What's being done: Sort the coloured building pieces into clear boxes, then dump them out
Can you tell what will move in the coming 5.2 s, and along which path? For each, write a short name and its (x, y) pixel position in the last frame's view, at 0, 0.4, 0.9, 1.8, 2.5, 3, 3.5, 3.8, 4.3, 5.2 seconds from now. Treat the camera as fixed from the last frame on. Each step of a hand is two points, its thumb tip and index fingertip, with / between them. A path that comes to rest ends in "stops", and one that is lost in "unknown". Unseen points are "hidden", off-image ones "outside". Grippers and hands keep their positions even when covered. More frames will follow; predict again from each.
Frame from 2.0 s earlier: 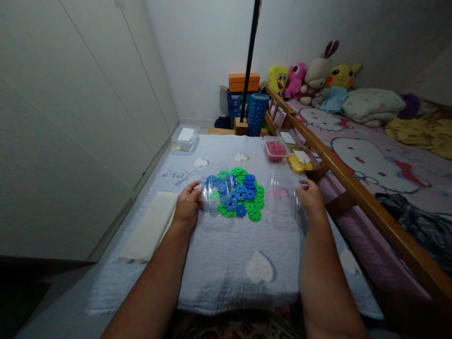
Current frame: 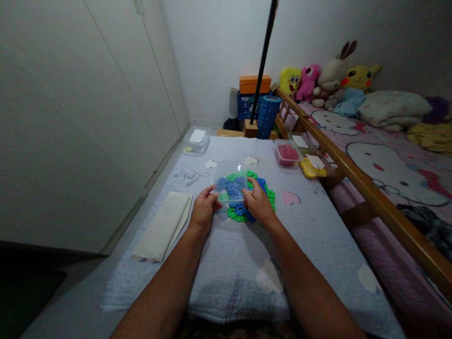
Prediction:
clear plastic box: (230, 185) (231, 184) (232, 184) (235, 183) (236, 181) (234, 181) (235, 173) (222, 165) (193, 130) (196, 130)
clear plastic lid: (230, 181) (231, 180) (232, 180) (235, 180) (236, 178) (234, 178) (235, 171) (222, 162) (193, 125) (196, 125)
left hand: (221, 193)/(217, 187) (222, 193)/(218, 186) (222, 193)/(218, 187) (225, 192)/(221, 204) (226, 194)/(222, 206) (226, 195)/(223, 208) (226, 190)/(224, 199) (211, 181)/(208, 188) (184, 135)/(181, 136) (183, 130)/(186, 132)
right hand: (242, 189)/(243, 179) (244, 191)/(244, 178) (244, 192)/(245, 178) (248, 191)/(247, 177) (247, 190)/(250, 177) (247, 190)/(249, 178) (248, 185)/(250, 174) (236, 183)/(238, 171) (234, 202)/(231, 194) (233, 201)/(230, 193)

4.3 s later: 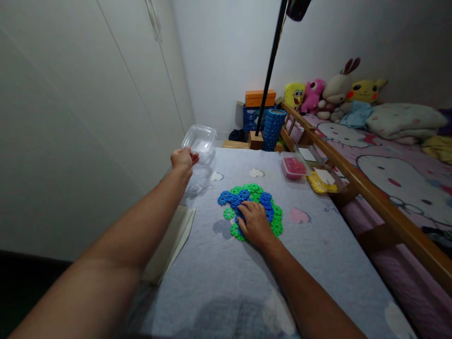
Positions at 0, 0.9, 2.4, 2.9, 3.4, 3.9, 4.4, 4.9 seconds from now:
pile of blue and green gear pieces: (250, 209) (252, 207) (258, 215) (254, 213) (252, 229) stops
frosted rectangular plastic box: (295, 168) (295, 168) (295, 167) (293, 173) (266, 191) (257, 209) stops
frosted rectangular plastic lid: (295, 164) (295, 164) (296, 163) (294, 169) (267, 187) (257, 206) stops
bunch of red building pieces: (295, 168) (295, 168) (295, 167) (291, 171) (266, 191) (256, 209) stops
left hand: (190, 148)/(187, 150) (190, 143)/(193, 145) (261, 227)/(255, 207) (274, 245)/(270, 219) (258, 209)/(256, 203) (245, 214)/(240, 209) (244, 214)/(239, 204) (243, 212)/(240, 204)
right hand: (238, 218)/(236, 210) (237, 217)/(235, 208) (295, 182)/(291, 175) (287, 177)/(285, 177) (264, 200)/(262, 204) (270, 189)/(269, 186) (264, 185)/(264, 181) (263, 187)/(261, 179)

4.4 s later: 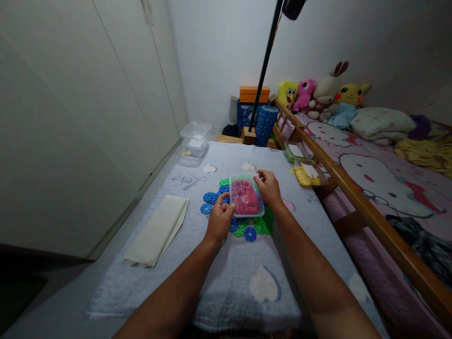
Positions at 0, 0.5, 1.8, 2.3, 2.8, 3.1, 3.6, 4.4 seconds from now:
right hand: (255, 177)/(255, 173) (254, 178)/(252, 172) (257, 192)/(253, 185) (259, 192)/(253, 184) (259, 192)/(253, 184) (259, 192)/(253, 185) stops

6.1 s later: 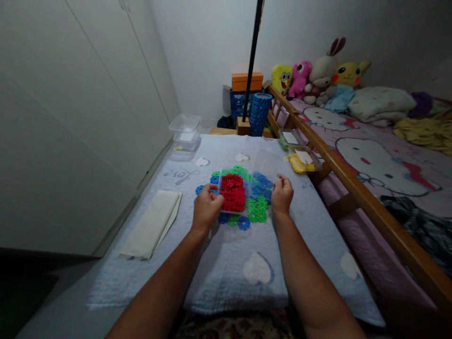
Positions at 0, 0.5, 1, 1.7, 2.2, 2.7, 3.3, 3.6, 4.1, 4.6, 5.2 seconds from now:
frosted rectangular plastic box: (232, 192) (237, 173) (236, 168) (219, 164) (224, 164) (243, 182) (240, 182) (226, 176) (229, 172) (203, 157) (174, 161)
frosted rectangular plastic lid: hidden hidden hidden (261, 174) (257, 176) (247, 180) (241, 180) (226, 173) (229, 169) (203, 155) (173, 157)
bunch of red building pieces: (232, 193) (239, 186) (235, 193) stops
left hand: (221, 196)/(220, 190) (228, 183)/(232, 175) (235, 179)/(238, 179) (213, 181)/(218, 175) (208, 178)/(208, 168) (230, 188)/(229, 184) (233, 194)/(226, 185) (219, 187)/(210, 180) (223, 188)/(212, 188) (194, 178)/(184, 180) (163, 170)/(157, 169)

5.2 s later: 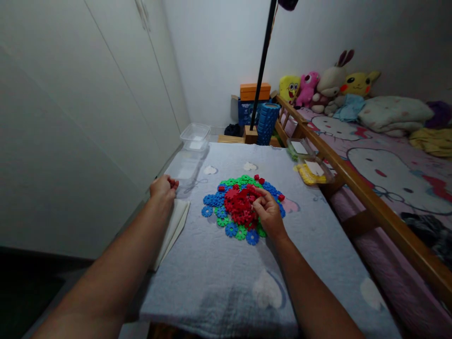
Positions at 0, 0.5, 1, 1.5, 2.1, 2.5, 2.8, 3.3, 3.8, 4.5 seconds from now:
bunch of red building pieces: (241, 204) (241, 204) (241, 204) (245, 204) (250, 198) (248, 199) (247, 195) (248, 199) (250, 203) (258, 212)
shallow clear plastic box: (313, 173) (313, 173) (313, 173) (313, 173) (313, 173) (311, 174) (310, 173) (292, 188) stops
clear lid with white label: (315, 169) (315, 169) (315, 169) (315, 169) (315, 169) (315, 168) (313, 168) (294, 182) stops
bunch of yellow building pieces: (311, 175) (311, 175) (311, 175) (311, 175) (311, 175) (307, 175) (306, 174) (287, 190) (289, 193) (291, 193)
left hand: (173, 178)/(167, 177) (172, 174)/(166, 173) (169, 172)/(165, 173) (240, 217)/(234, 193) (260, 216)/(252, 196) (253, 210)/(235, 192) (265, 219)/(261, 201) (270, 219)/(268, 207) (263, 200)/(259, 190) (288, 205)/(282, 193)
right hand: (252, 202)/(253, 191) (255, 201)/(256, 192) (257, 201)/(256, 194) (267, 197)/(267, 189) (282, 192)/(279, 187) (308, 184)/(308, 177) (306, 181)/(302, 177) (285, 197)/(279, 191) (299, 182)/(301, 181) (298, 174)/(299, 170)

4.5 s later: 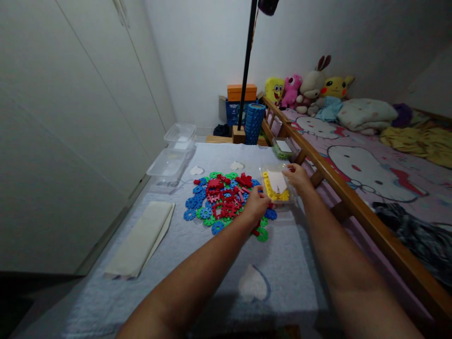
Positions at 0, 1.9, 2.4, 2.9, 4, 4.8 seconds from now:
shallow clear plastic box: (276, 186) (226, 198) (225, 198) (225, 197) (225, 198) (220, 197)
clear lid with white label: (278, 182) (226, 193) (226, 193) (226, 193) (227, 186) (262, 176)
bunch of yellow building pieces: (275, 189) (225, 203) (224, 203) (224, 202) (223, 202) (221, 197)
right hand: (282, 171)/(283, 167) (237, 179)/(241, 176) (236, 179)/(241, 178) (236, 179)/(241, 174) (244, 193)/(248, 188) (272, 188)/(276, 186)

